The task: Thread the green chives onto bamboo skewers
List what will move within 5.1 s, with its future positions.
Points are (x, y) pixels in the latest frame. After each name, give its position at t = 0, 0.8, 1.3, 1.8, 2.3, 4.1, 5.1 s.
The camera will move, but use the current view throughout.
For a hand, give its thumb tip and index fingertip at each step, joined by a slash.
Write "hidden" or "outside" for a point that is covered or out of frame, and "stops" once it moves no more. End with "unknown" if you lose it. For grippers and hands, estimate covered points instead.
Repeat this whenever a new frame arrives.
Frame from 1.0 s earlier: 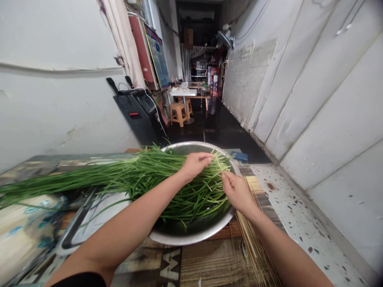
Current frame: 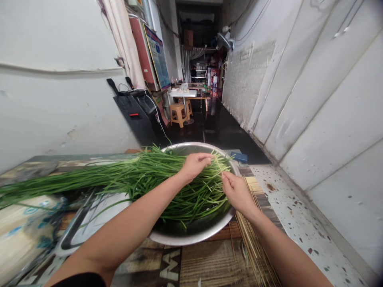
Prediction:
bamboo skewer: (221, 173) (221, 173) (221, 172) (221, 173) (221, 173) (223, 186) (234, 171)
small bunch of green chives: (175, 179) (175, 179) (175, 179) (175, 179) (175, 180) (183, 183) (183, 172)
right hand: (222, 175)/(226, 186) (222, 176)/(225, 186) (222, 176)/(225, 186) (222, 175)/(226, 186) (222, 175)/(225, 186) (223, 188)/(215, 188) unknown

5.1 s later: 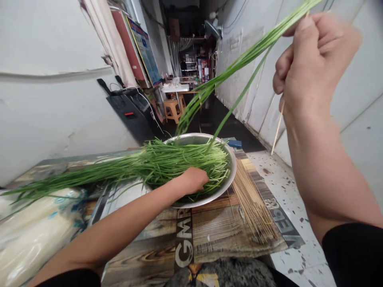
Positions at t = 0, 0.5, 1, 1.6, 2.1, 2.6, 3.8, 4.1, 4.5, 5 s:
bamboo skewer: (229, 152) (232, 149) (231, 146) (230, 144) (232, 156) stops
small bunch of green chives: (186, 156) (186, 154) (194, 151) (187, 152) (191, 160) stops
short chive scrap: hidden (213, 181) (196, 125) (168, 115) hidden hidden hidden hidden hidden hidden
left hand: (202, 189)/(202, 188) (202, 182)/(206, 184) (194, 131)/(196, 125) (168, 120)/(171, 111) (221, 145)/(222, 144) unknown

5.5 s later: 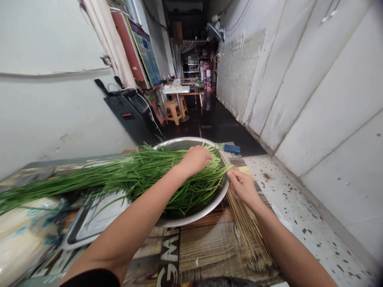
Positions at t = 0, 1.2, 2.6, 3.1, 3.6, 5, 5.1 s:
left hand: (209, 160)/(210, 163) (212, 156)/(215, 155) (215, 160)/(215, 159) (214, 159)/(215, 159) (214, 159)/(215, 159) (214, 169)/(217, 167) (213, 169)/(215, 169)
right hand: (228, 173)/(231, 184) (227, 175)/(225, 183) (227, 176)/(219, 174) stops

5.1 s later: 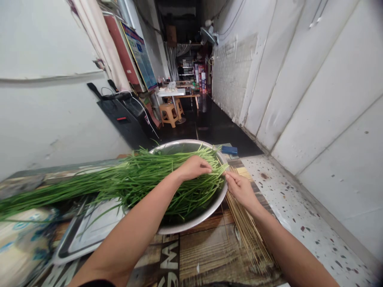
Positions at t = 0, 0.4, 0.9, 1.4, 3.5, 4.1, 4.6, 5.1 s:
left hand: (212, 171)/(214, 170) (214, 161)/(215, 161) (215, 158)/(215, 160) (214, 158)/(215, 160) (215, 158)/(216, 161) (215, 160)/(216, 163) (216, 161)/(219, 161) (208, 172)/(214, 172)

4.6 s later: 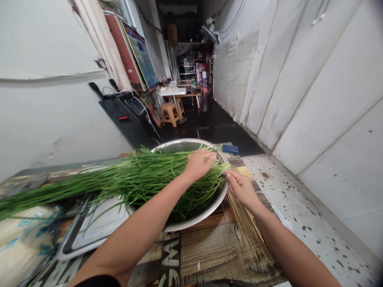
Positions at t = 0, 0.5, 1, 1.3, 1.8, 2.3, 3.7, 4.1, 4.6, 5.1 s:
left hand: (217, 160)/(220, 160) (209, 171)/(214, 171) (210, 167)/(212, 167) (207, 162)/(209, 158) (213, 162)/(216, 161) (213, 162)/(215, 160) (210, 157)/(211, 159) (211, 162)/(212, 165) (212, 162)/(215, 160) (211, 161)/(215, 159)

